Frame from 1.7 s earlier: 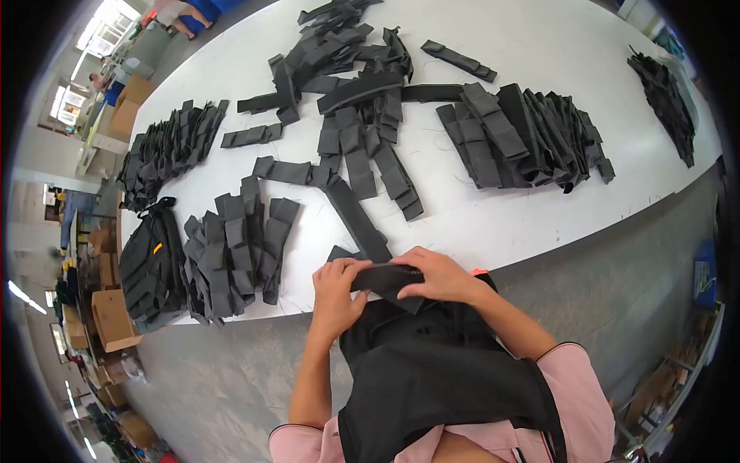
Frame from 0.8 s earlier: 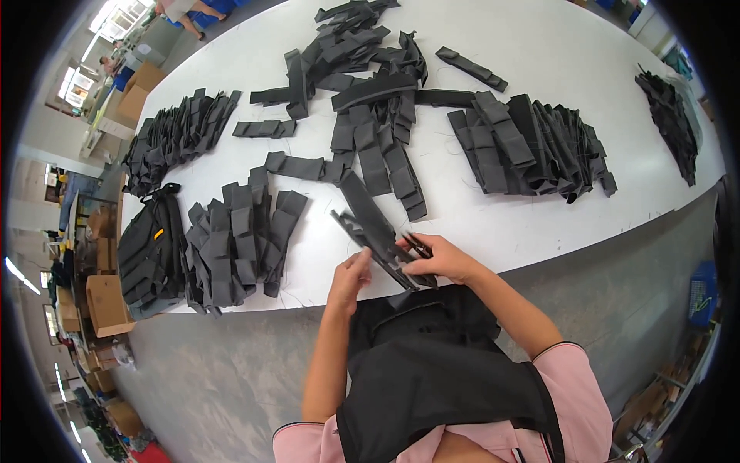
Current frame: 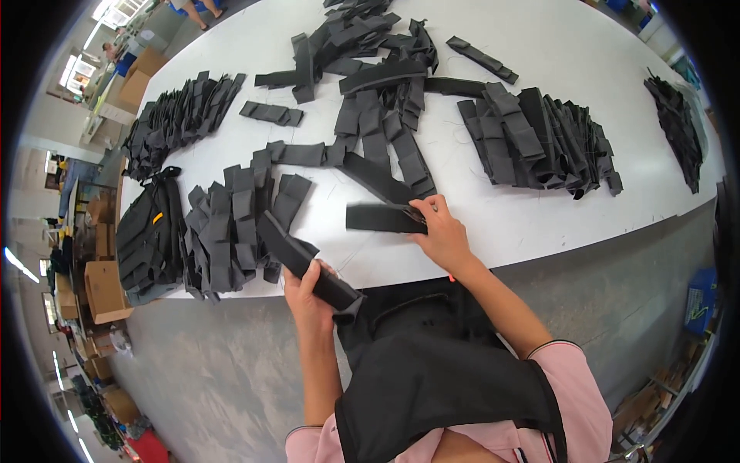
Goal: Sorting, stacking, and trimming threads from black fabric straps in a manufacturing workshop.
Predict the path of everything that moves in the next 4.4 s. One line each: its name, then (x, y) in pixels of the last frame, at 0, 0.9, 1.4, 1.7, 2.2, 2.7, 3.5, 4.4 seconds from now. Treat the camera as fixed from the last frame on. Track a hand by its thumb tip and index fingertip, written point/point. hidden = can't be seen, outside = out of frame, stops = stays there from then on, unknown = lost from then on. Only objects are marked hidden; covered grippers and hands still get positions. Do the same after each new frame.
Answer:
thread snips with orange cord: (416, 214) (366, 280) (465, 265) (470, 248) (412, 218) (396, 320) (346, 286) (352, 299)
bundle of black straps: (310, 266) (292, 292) (382, 253) (363, 251) (309, 280) (333, 284) (304, 321) (313, 325)
black fabric strap: (386, 218) (378, 254) (409, 248) (382, 236) (366, 254) hidden hidden hidden
left hand: (316, 263)/(308, 254) (306, 290)/(291, 281) (383, 266)/(377, 242) (377, 278)/(359, 257) (324, 279)/(316, 260) (329, 276)/(334, 259) (303, 315)/(303, 299) (296, 316)/(311, 300)
right hand: (414, 239)/(417, 206) (373, 289)/(367, 281) (457, 269)/(459, 256) (457, 250)/(454, 248) (399, 224)/(402, 216) (404, 316)/(394, 314) (354, 294)/(347, 277) (368, 302)/(357, 295)

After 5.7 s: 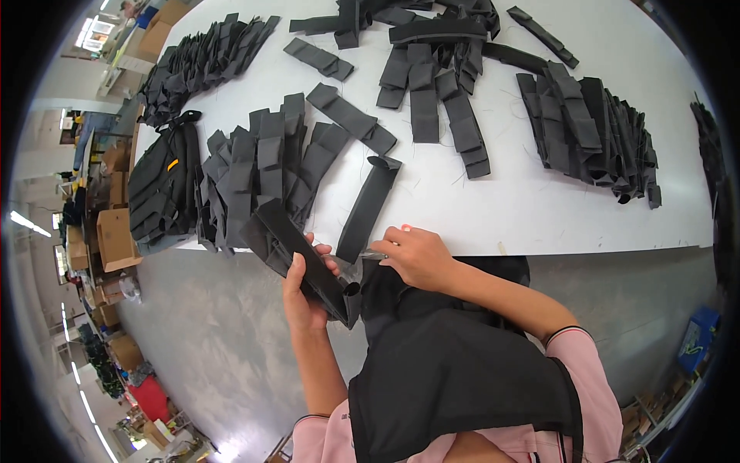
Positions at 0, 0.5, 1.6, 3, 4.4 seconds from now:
thread snips with orange cord: (376, 255) (370, 262) (483, 236) (447, 256) (408, 224)
bundle of black straps: (303, 262) (297, 282) (375, 212) (379, 236) (346, 255)
black fabric strap: (368, 210) (368, 210) (403, 181) hidden hidden
black fabric strap: (351, 118) (351, 118) (351, 118) (351, 118) (385, 177)
left hand: (294, 253)/(308, 236) (286, 276)/(304, 254) (383, 226)/(373, 199) (377, 235)/(384, 218) (345, 263)/(360, 237)
right hand: (385, 264)/(378, 250) (383, 270)/(377, 259) (466, 239)/(468, 226) (436, 264)/(434, 261) (418, 231)/(409, 220)

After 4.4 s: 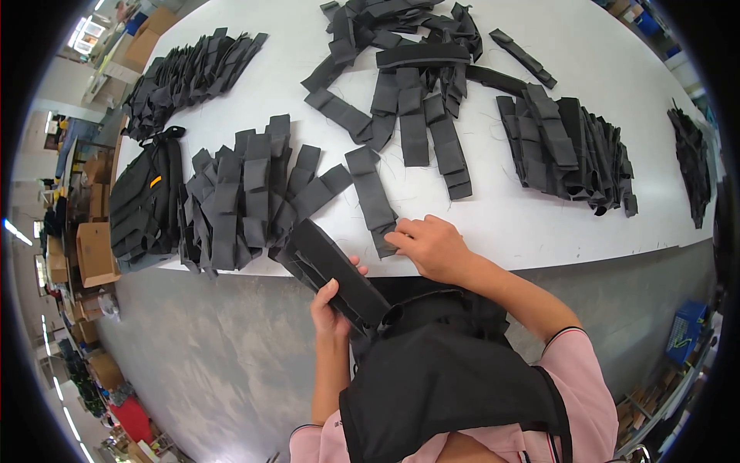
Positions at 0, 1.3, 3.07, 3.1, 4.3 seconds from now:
thread snips with orange cord: (393, 244) (579, 122) (391, 251) (393, 251) (389, 236)
bundle of black straps: (333, 275) (352, 262) hidden hidden (346, 278)
black fabric strap: (373, 200) (524, 88) hidden hidden hidden
left hand: (332, 283)/(346, 258) (363, 276)/(368, 232) unknown
right hand: (403, 251)/(395, 241) (551, 111)/(564, 113) (415, 256)/(397, 248) (415, 255)/(397, 247) (398, 245)/(385, 236)

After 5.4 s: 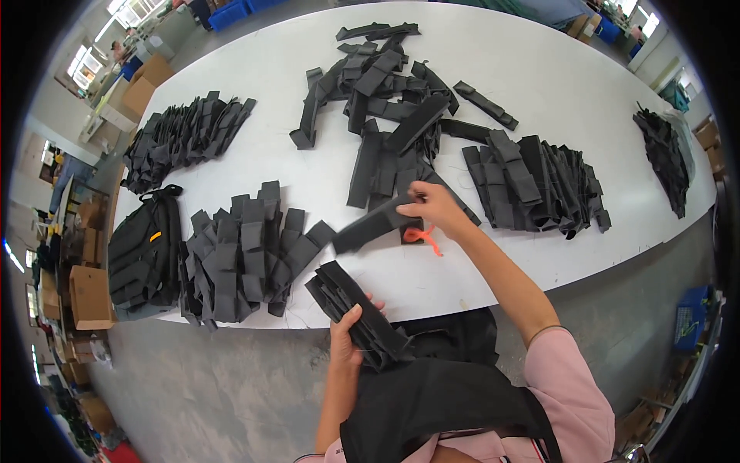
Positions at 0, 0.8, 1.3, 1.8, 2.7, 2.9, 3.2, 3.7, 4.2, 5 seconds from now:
thread snips with orange cord: (416, 199) (430, 322) (405, 296) (399, 300) hidden hidden hidden hidden (447, 331) (413, 291)
bundle of black straps: (356, 315) (361, 315) (349, 310) (342, 313) (345, 296) (389, 247) (529, 188) (542, 175) stops
bundle of black straps: hidden (422, 246) (422, 246) (422, 246) (400, 249) (408, 245) (424, 235) (453, 219) (468, 303) (364, 293)
black fabric strap: (376, 225) (386, 293) hidden hidden hidden hidden hidden hidden hidden hidden
left hand: (358, 308)/(366, 297) (370, 302)/(366, 292) (361, 306)/(344, 295) (353, 307)/(338, 297) (352, 302)/(343, 277) (403, 244)/(400, 226) (545, 171)/(538, 163) (554, 179)/(534, 147) (357, 290)/(323, 295) (334, 291)/(349, 271)
right hand: (402, 210)/(420, 205) (417, 338)/(420, 330) (421, 300)/(417, 293) (419, 300)/(409, 295) (380, 213)/(378, 200) (382, 217)/(382, 204) (389, 226)/(392, 213) (449, 250)/(449, 247) (440, 321)/(446, 318) (424, 300)/(420, 290)

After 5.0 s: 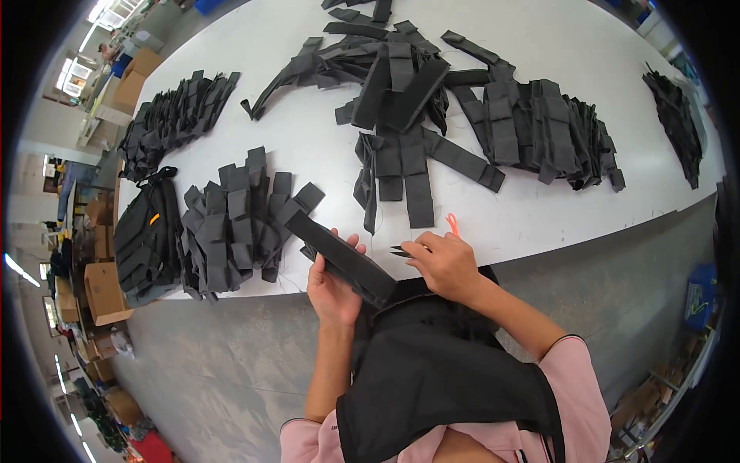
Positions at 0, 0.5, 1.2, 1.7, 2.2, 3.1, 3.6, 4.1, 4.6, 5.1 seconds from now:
thread snips with orange cord: (402, 251) (370, 246) (398, 235) (419, 189) (426, 204) (381, 291) (348, 254) (345, 254) (381, 152) (446, 246)
bundle of black straps: (339, 255) (333, 264) (318, 262) (355, 184) (322, 280) (313, 288) (311, 287) (310, 285) (325, 260) (366, 239)
black fabric strap: (367, 185) (367, 185) (367, 185) (365, 177) (397, 274) (324, 280) hidden hidden hidden hidden
black fabric strap: (371, 88) (371, 88) (371, 88) (371, 88) (371, 88) (371, 88) (371, 88) (371, 88) (349, 193) (386, 215)
left hand: (319, 254)/(335, 232) (311, 259)/(330, 238) (298, 252)/(318, 232) (360, 204)/(341, 179) (334, 276)/(329, 252) (305, 287)/(317, 267) (319, 280)/(324, 269) (319, 280)/(326, 269) (352, 259)/(336, 240) (364, 223)/(384, 216)
right hand: (416, 260)/(410, 249) (390, 250)/(375, 242) (401, 241)/(401, 228) (406, 187)/(397, 189) (416, 214)/(414, 213) (369, 304)/(370, 305) (364, 256)/(352, 248) (364, 256)/(350, 247) (374, 163)/(379, 152) (431, 263)/(436, 252)

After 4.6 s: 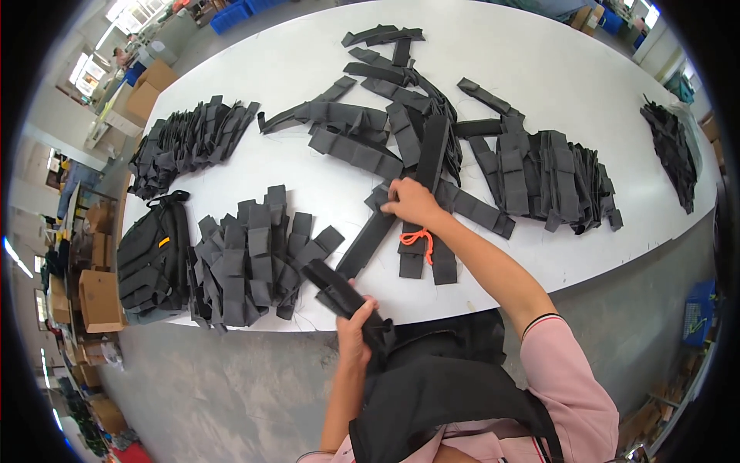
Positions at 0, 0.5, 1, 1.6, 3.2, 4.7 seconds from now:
thread snips with orange cord: (397, 199) (459, 291) (445, 319) (409, 295) hidden (431, 298)
bundle of black straps: (346, 303) (384, 285) (365, 304) (355, 313) (251, 70) (350, 320)
black fabric strap: (368, 240) (407, 265) (375, 296) hidden hidden hidden
left hand: (369, 302)/(352, 283) (382, 269)/(399, 262) (375, 307)/(379, 285) (359, 314)/(358, 293) (246, 46)/(268, 19) (376, 320)/(361, 306)
right hand: (389, 210)/(394, 199) (445, 307)/(449, 297) (437, 335)/(441, 317) (426, 299)/(421, 291) unknown

